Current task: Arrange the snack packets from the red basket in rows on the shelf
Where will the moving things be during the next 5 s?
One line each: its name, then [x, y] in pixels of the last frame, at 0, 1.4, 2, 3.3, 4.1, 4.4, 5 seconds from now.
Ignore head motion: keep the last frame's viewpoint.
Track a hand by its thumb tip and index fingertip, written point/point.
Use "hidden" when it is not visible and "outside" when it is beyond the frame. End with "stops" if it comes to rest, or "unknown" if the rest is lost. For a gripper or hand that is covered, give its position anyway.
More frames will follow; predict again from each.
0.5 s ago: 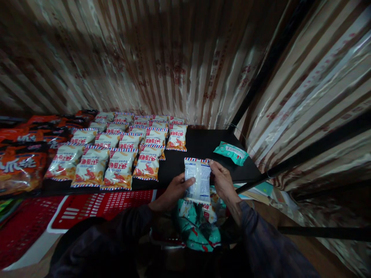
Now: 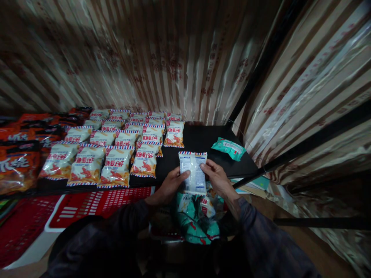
white shrimp snack packet with striped edges: [193, 173] [186, 157] [186, 155] [190, 155] [176, 141] stops
left hand: [193, 171]/[193, 167] [185, 164]/[182, 159] [186, 165]/[183, 157] [188, 177]/[193, 162] [174, 164]/[177, 150] stops
right hand: [200, 165]/[197, 161] [193, 171]/[194, 161] [194, 170]/[196, 154] [196, 167]/[194, 157] [181, 147]/[183, 141] [179, 147]/[183, 143] [180, 146]/[184, 140]

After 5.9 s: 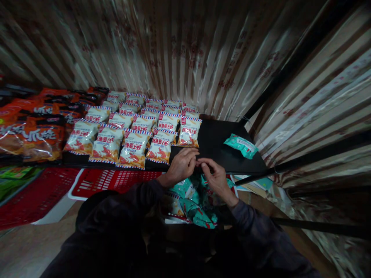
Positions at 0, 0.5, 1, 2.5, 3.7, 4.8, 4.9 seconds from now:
white shrimp snack packet with striped edges: [176, 205] hidden hidden [191, 173] [200, 163] [199, 159] [199, 159]
left hand: [193, 159]/[200, 156] [178, 204]/[179, 198] [175, 192]/[173, 196] [193, 154]/[189, 156] [199, 149]/[196, 154] [193, 142]/[188, 146] [193, 143]/[189, 146]
right hand: [201, 164]/[196, 162] [195, 190]/[191, 190] [188, 190]/[184, 187] [197, 180]/[191, 172] [203, 169]/[199, 165] [199, 174]/[200, 168] [199, 173]/[200, 167]

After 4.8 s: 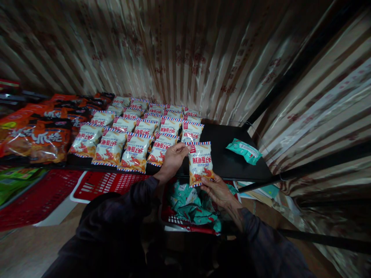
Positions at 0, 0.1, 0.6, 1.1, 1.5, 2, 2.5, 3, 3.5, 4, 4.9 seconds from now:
white shrimp snack packet with striped edges: [201, 164] [201, 163] [204, 160] [203, 158] [201, 155] [204, 155] [208, 157] [206, 159] [202, 163] [209, 176] [209, 181]
left hand: [195, 146]/[190, 150] [195, 147]/[190, 150] [205, 161]/[202, 158] [201, 159]/[201, 156] [198, 157]/[198, 155] [200, 157]/[193, 151] [201, 158]/[200, 151] [201, 156]/[200, 152] [199, 155]/[199, 154] [210, 167]/[210, 167] [205, 163]/[205, 171]
right hand: [201, 179]/[201, 172] [200, 178]/[201, 172] [203, 173]/[205, 169] [208, 171]/[205, 165] [213, 169]/[212, 167] [214, 169]/[216, 169] [214, 177]/[208, 175] [205, 181]/[198, 175] [211, 175]/[207, 170] [226, 161]/[221, 164] [224, 160]/[220, 168]

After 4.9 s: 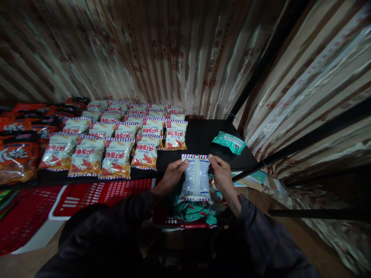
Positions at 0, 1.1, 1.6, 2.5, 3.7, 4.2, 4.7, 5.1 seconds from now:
white shrimp snack packet with striped edges: [196, 178] [187, 155] [185, 157] [196, 156] [185, 150] [178, 146] [175, 147] [175, 147]
left hand: [190, 160]/[191, 168] [173, 144]/[176, 146] [176, 144]/[178, 148] [184, 151]/[190, 149] [179, 165]/[182, 152] [172, 160]/[177, 148] [171, 162]/[174, 148] [172, 162]/[174, 148]
right hand: [208, 155]/[207, 163] [200, 167]/[202, 157] [199, 173]/[189, 162] [198, 176]/[204, 157] [190, 162]/[189, 150] [183, 155]/[183, 147] [181, 156]/[180, 148] [180, 156]/[182, 146]

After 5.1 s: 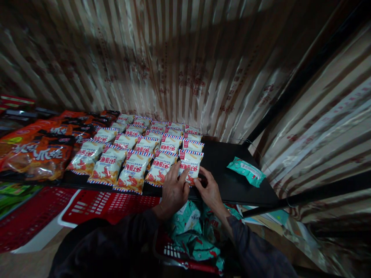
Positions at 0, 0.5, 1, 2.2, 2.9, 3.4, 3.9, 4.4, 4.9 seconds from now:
white shrimp snack packet with striped edges: hidden hidden hidden [218, 222] [225, 231] [229, 235] [215, 209] [205, 204] [208, 193]
left hand: [185, 182]/[190, 168] [185, 183]/[189, 168] [186, 183]/[190, 166] [210, 248]/[216, 231] [213, 232]/[218, 216] [210, 216]/[210, 197] [202, 188]/[198, 181] [201, 184]/[195, 187] [208, 193]/[203, 185]
right hand: [195, 178]/[197, 166] [195, 176]/[199, 163] [197, 176]/[200, 164] [213, 211]/[217, 214] [215, 212]/[222, 219] [224, 210]/[217, 211] [219, 193]/[213, 192] [215, 186]/[207, 185] [218, 177]/[216, 177]

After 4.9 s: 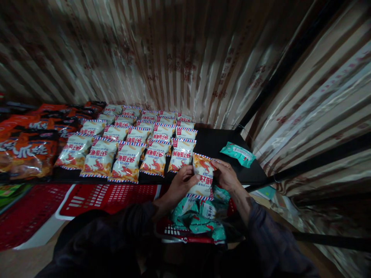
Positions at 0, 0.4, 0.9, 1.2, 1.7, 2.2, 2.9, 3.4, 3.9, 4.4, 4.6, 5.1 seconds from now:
white shrimp snack packet with striped edges: [202, 177] [203, 174] [204, 176] [206, 173] [205, 168] [192, 164] [190, 166] [189, 168] [191, 184] [199, 190] [202, 188] [208, 184]
left hand: [202, 176]/[196, 170] [201, 182]/[197, 169] [201, 184]/[197, 171] [202, 184]/[198, 172] [197, 173]/[192, 170] [183, 152]/[177, 155] [176, 151]/[173, 152] [175, 151]/[173, 154] [185, 162]/[182, 163] [197, 170]/[192, 173] [199, 172]/[193, 177] [206, 183]/[203, 183]
right hand: [210, 161]/[209, 162] [213, 161]/[211, 161] [213, 160]/[214, 163] [216, 157]/[217, 160] [221, 156]/[222, 159] [209, 172]/[212, 175] [198, 183]/[197, 179] [209, 188]/[197, 179] [205, 182]/[197, 176] [208, 171]/[206, 175] [211, 169]/[208, 172] [216, 164]/[214, 170]

